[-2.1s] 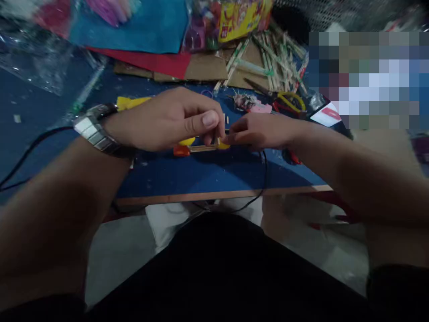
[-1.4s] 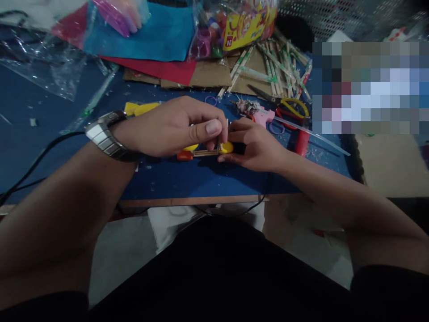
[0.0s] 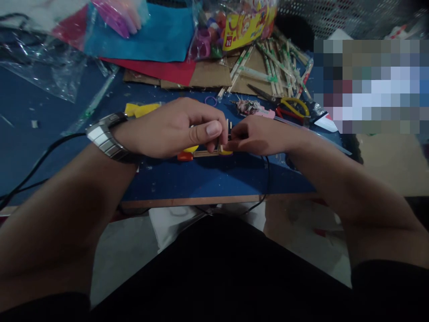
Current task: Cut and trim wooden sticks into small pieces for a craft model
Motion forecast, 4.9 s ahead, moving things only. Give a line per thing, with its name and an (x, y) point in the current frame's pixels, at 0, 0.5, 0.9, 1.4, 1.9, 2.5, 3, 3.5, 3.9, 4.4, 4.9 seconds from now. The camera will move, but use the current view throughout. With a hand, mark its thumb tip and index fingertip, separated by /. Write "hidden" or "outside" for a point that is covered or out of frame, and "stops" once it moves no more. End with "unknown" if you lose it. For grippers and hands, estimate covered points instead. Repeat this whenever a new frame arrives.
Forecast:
wooden stick model with yellow, orange and purple caps: (206, 152) (206, 152) (205, 152) (208, 151) (205, 146) (215, 139) (224, 135) (220, 141) (216, 136) (223, 147) (233, 147)
left hand: (238, 130)/(225, 149) (238, 131)/(225, 149) (238, 132)/(226, 149) (233, 126)/(228, 141) (217, 59)/(223, 102) (212, 68)/(218, 98) (232, 118)/(218, 102) (226, 127)/(218, 115) (230, 129)/(221, 118) (236, 143)/(222, 131) (229, 155)/(236, 109)
right hand: (220, 151)/(243, 151) (216, 151)/(241, 149) (221, 166)/(220, 146) (218, 159)/(218, 151) (222, 158)/(215, 127) (233, 134)/(231, 112) (242, 120)/(235, 104) (240, 135)/(228, 113) (234, 130)/(243, 103) (229, 137)/(228, 132) (239, 131)/(236, 132)

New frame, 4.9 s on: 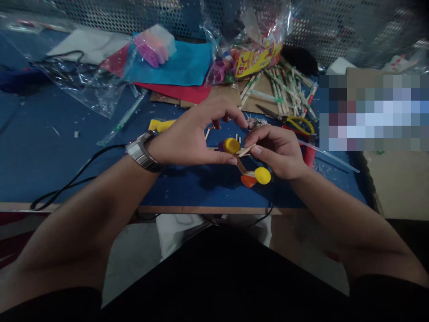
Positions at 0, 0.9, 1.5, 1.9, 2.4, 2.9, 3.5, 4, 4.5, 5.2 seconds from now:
wooden stick model with yellow, orange and purple caps: (243, 161) (243, 153) (245, 125) (243, 122) (243, 119) (240, 129) (237, 126) (235, 114) (243, 101) (222, 74)
left hand: (239, 168)/(247, 129) (236, 159)/(232, 146) (239, 134)/(227, 125) (240, 130)/(225, 121) (228, 134)/(219, 126) (223, 139)/(218, 128) (202, 132)/(210, 118) (210, 144)/(199, 141) (199, 136)/(195, 134) (216, 158)/(214, 158)
right hand: (249, 148)/(246, 148) (263, 142)/(259, 143) (336, 107)/(257, 114) (242, 144)/(243, 133) (246, 134)/(249, 122) (243, 140)/(247, 128) (241, 138)/(249, 127) (245, 127)/(250, 119) (252, 118)/(256, 111) (231, 92)/(239, 83)

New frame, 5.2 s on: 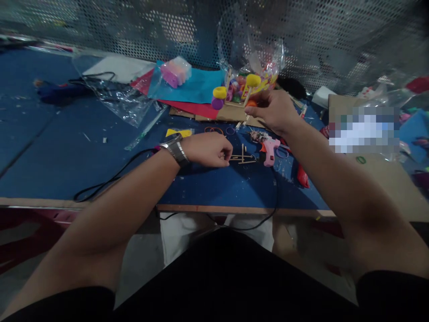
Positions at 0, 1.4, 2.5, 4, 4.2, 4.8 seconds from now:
wooden stick model with yellow, orange and purple caps: (236, 98) (169, 117) (172, 116) stops
right hand: (239, 110)/(245, 103) (189, 128)/(186, 119) (247, 160)/(241, 161) (244, 161)/(244, 161) stops

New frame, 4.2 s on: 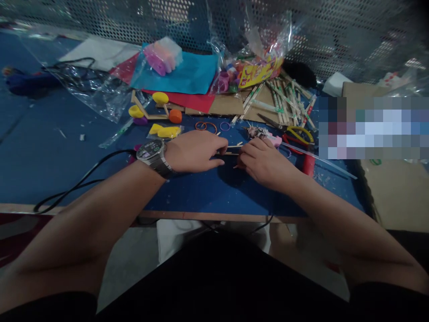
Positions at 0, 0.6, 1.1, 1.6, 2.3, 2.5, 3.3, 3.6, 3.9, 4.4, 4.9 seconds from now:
short wooden stick: (238, 157) (239, 157) (241, 156) (247, 152) (250, 147) (251, 153) (253, 158) (254, 160) (252, 166) (251, 162) (247, 161)
short wooden stick: (237, 166) hidden hidden (242, 154) (245, 154) (247, 154) (191, 198) (191, 198) (191, 198) (191, 198) (202, 189)
left hand: (222, 163)/(220, 157) (225, 164)/(222, 158) (238, 178)/(226, 170) (249, 157)/(235, 170) (239, 154)/(244, 145) (255, 161)/(252, 144) (263, 174)/(247, 166) (237, 159)/(229, 158) (225, 153)/(226, 155) (186, 204)/(210, 182) (197, 196)/(213, 173)
right hand: (240, 164)/(241, 162) (240, 166)/(239, 163) (243, 157)/(244, 159) (248, 155)/(245, 156) (253, 148)/(241, 139) (252, 154)/(244, 151) (250, 167)/(238, 168) (245, 157)/(236, 155) (241, 169)/(234, 162) (241, 165)/(235, 162) (242, 164)/(234, 159)

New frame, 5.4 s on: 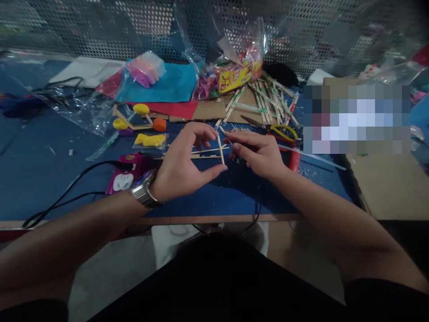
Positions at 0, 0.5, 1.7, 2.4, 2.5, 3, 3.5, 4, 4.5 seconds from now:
short wooden stick: (225, 133) (223, 150) (221, 156) (222, 154) (224, 153) (221, 158) (221, 176) stops
short wooden stick: (221, 149) (215, 157) (202, 157) (210, 185) (211, 186) (212, 166) (215, 170) (216, 172) (214, 167)
left hand: (225, 167)/(214, 141) (227, 176)/(217, 156) (224, 178)/(217, 156) (225, 194)/(216, 175) (221, 209)/(215, 180) (215, 179)/(211, 167) (209, 171)/(211, 174) (210, 173)/(212, 176) (208, 168)/(207, 170)
right hand: (230, 146)/(223, 137) (220, 165)/(221, 149) (217, 177)/(217, 163) (218, 163)/(212, 153) (219, 161)/(213, 148) (225, 163)/(213, 152) (227, 175)/(226, 177) (230, 175)/(228, 176) (229, 174)/(232, 176)

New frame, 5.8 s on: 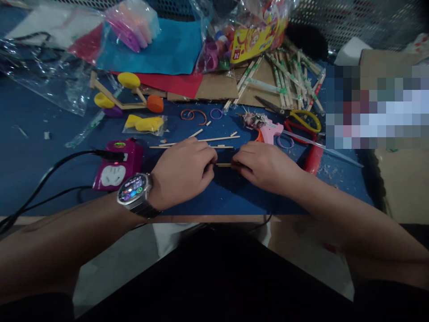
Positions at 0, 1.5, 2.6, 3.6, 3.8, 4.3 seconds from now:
left hand: (211, 164)/(212, 165) (213, 162)/(213, 164) (209, 159)/(210, 159) (211, 161)/(211, 162) (211, 161)/(211, 162) (222, 176)/(225, 170)

